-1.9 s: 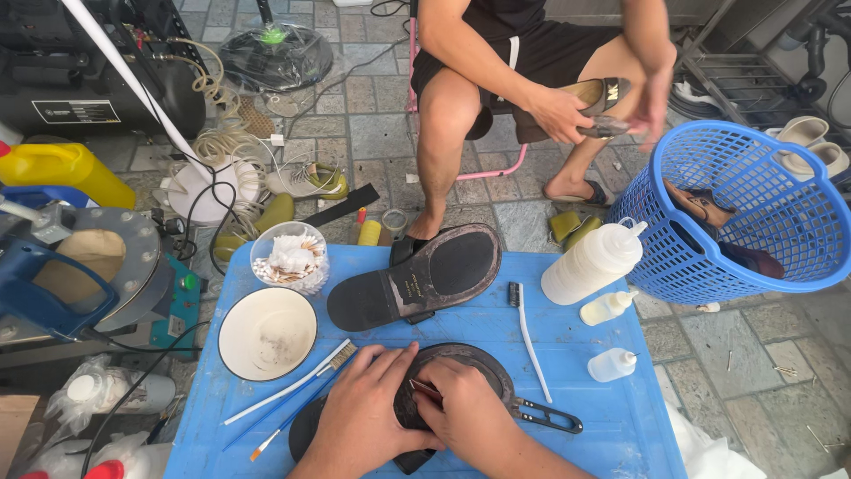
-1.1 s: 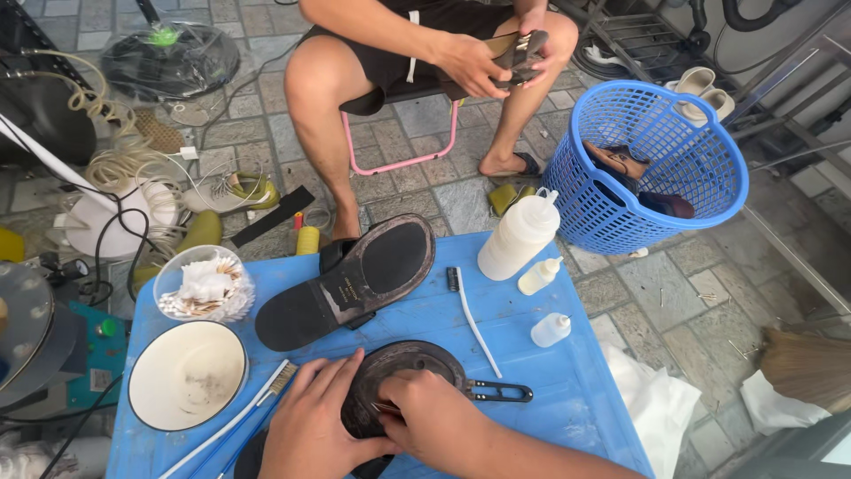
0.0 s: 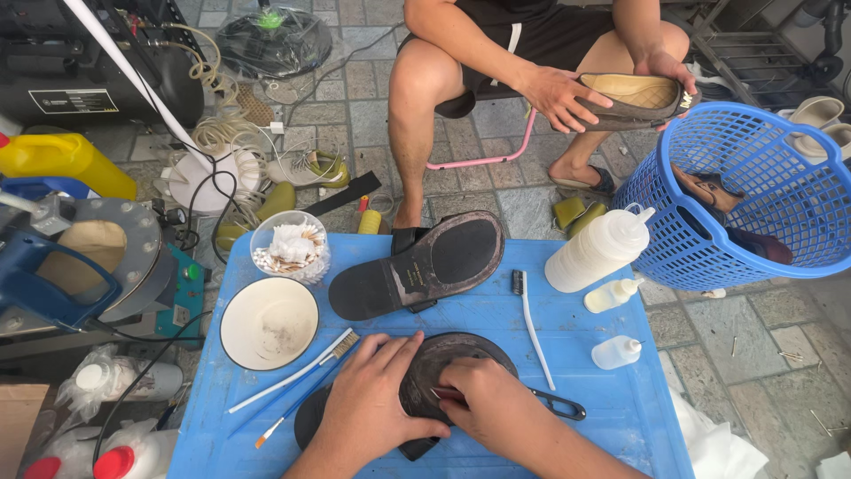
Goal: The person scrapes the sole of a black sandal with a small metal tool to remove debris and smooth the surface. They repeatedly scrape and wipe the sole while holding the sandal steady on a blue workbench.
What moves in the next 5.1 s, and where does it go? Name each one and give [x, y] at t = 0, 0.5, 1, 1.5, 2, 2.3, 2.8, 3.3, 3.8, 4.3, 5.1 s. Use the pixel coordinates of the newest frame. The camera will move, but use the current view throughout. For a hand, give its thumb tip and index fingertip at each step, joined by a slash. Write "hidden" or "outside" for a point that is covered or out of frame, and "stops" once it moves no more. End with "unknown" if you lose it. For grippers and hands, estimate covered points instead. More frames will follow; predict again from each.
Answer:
black sandal with worn sole: [410, 397] [410, 390] [402, 391] [403, 393] [395, 396] [403, 431] [437, 446] stops
small reddish sandpaper piece: [447, 392] [433, 379] [462, 352] [452, 363] [485, 357] [509, 342] [499, 341] [475, 367] [458, 367] stops
left hand: [442, 443]/[417, 332] [444, 435]/[418, 330] [444, 438]/[413, 329] [446, 439]/[409, 328] [390, 357]/[393, 342] [398, 373]/[391, 349] [428, 386]/[411, 369] [428, 360]/[425, 357] [430, 348]/[422, 372] [429, 350]/[423, 371] [430, 350]/[412, 375]
right hand: [444, 405]/[441, 388] [428, 391]/[428, 376] [448, 366]/[454, 354] [438, 367]/[445, 356] [481, 365]/[478, 347] [514, 350]/[505, 332] [504, 346]/[504, 333] [464, 389]/[455, 364] [444, 389]/[439, 361] [441, 386]/[433, 362] [459, 390]/[439, 362]

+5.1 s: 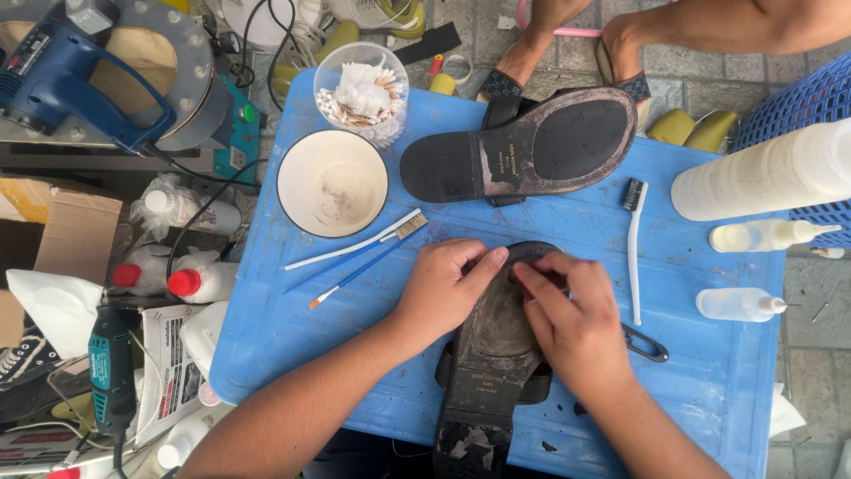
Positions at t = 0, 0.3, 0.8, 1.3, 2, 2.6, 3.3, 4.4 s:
small reddish sandpaper piece: [537, 281] [537, 278] [547, 282] [533, 294] [541, 281] [537, 293] [515, 323] [511, 325]
right hand: [528, 302]/[514, 268] [534, 298]/[516, 269] [537, 304]/[508, 275] [528, 310]/[501, 284] [530, 306]/[501, 281] [527, 322]/[499, 295] [527, 342]/[488, 312] [510, 341]/[475, 316]

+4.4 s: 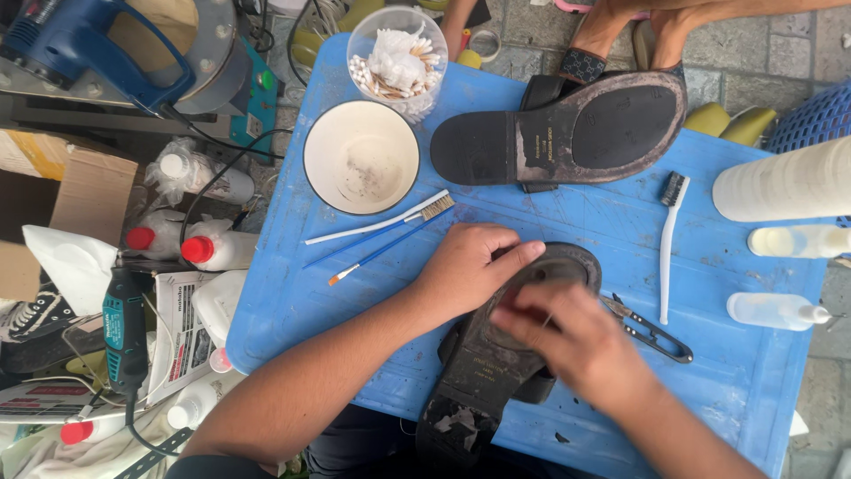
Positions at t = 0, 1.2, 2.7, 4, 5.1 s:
small reddish sandpaper piece: [535, 317] [565, 290] [584, 288] [580, 292] [566, 302]
right hand: [531, 333]/[497, 305] [561, 322]/[533, 290] [563, 286]/[575, 270] [554, 281]/[569, 272] [548, 292]/[560, 288]

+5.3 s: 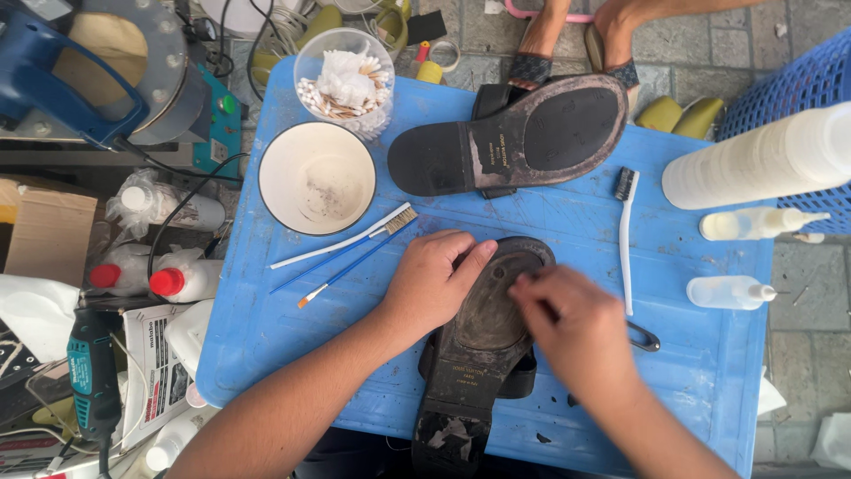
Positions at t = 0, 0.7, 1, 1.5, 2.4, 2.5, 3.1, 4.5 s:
black sandal with worn sole: [479, 354] [476, 352] [474, 352] [473, 354] [470, 342] [471, 343] [480, 349] [552, 265]
small reddish sandpaper piece: [540, 298] [551, 282] [532, 284] [547, 271] hidden hidden [602, 277] hidden
left hand: [493, 245]/[463, 265] [488, 246]/[456, 267] [487, 243]/[455, 263] [487, 244]/[459, 264] [479, 237]/[448, 261] [479, 239]/[451, 260] [494, 325]/[483, 256] [513, 251]/[515, 220]
right hand: [523, 285]/[535, 281] [522, 280]/[529, 277] [511, 283]/[519, 276] [521, 275]/[527, 268] [498, 302]/[504, 294] [512, 285]/[516, 277] [620, 261]/[622, 257] [590, 298]/[632, 233]

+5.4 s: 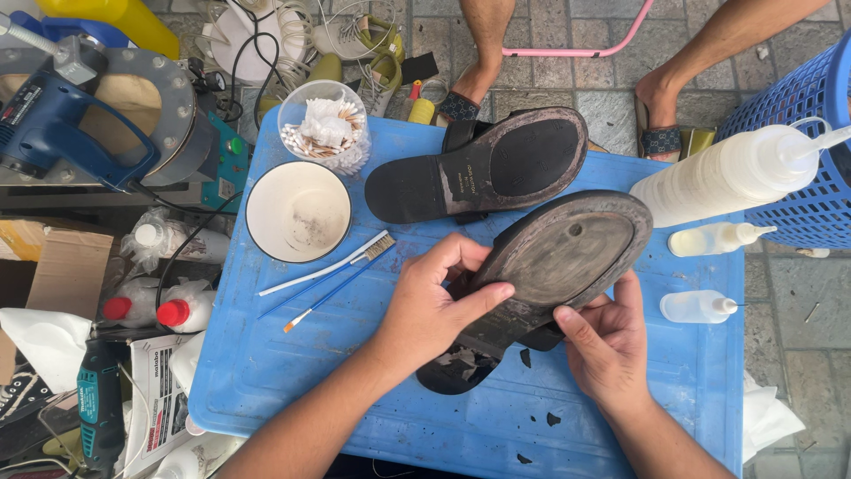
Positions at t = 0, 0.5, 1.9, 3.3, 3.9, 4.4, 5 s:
black sandal with worn sole: [528, 286] [517, 297] [511, 296] [432, 332] [460, 320] [465, 314] [466, 322]
small reddish sandpaper piece: hidden hidden hidden [538, 311] [514, 292] [545, 280] [529, 287]
left hand: [508, 291]/[493, 265] [497, 290]/[488, 271] [489, 279]/[483, 264] [451, 372]/[439, 273] [473, 377]/[470, 265] stops
right hand: [563, 312]/[596, 252] [550, 313]/[580, 257] [548, 310]/[573, 255] [544, 323]/[548, 310] [519, 309]/[509, 283] [543, 295]/[537, 269] [516, 308]/[511, 279]

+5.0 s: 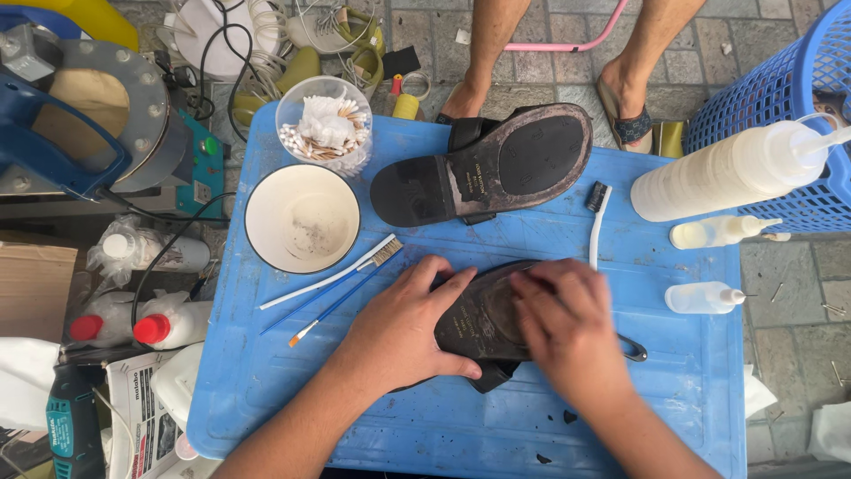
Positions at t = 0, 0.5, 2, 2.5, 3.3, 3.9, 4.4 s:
black sandal with worn sole: [465, 326] [466, 328] [466, 322] [462, 324] [461, 346] [464, 337] [458, 333]
small reddish sandpaper piece: [529, 287] [508, 303] [526, 285] [522, 293] [579, 290] [587, 290] [599, 293]
left hand: [475, 380]/[470, 271] [475, 380]/[471, 271] [477, 380]/[469, 271] [468, 383]/[473, 274] [468, 290]/[433, 301] [453, 290]/[446, 284] [437, 385]/[418, 296]
right hand: [517, 309]/[511, 280] [507, 319]/[499, 286] [524, 301]/[504, 275] [543, 318]/[508, 293] [587, 289]/[583, 273] [596, 294]/[608, 255] [601, 294]/[613, 265]

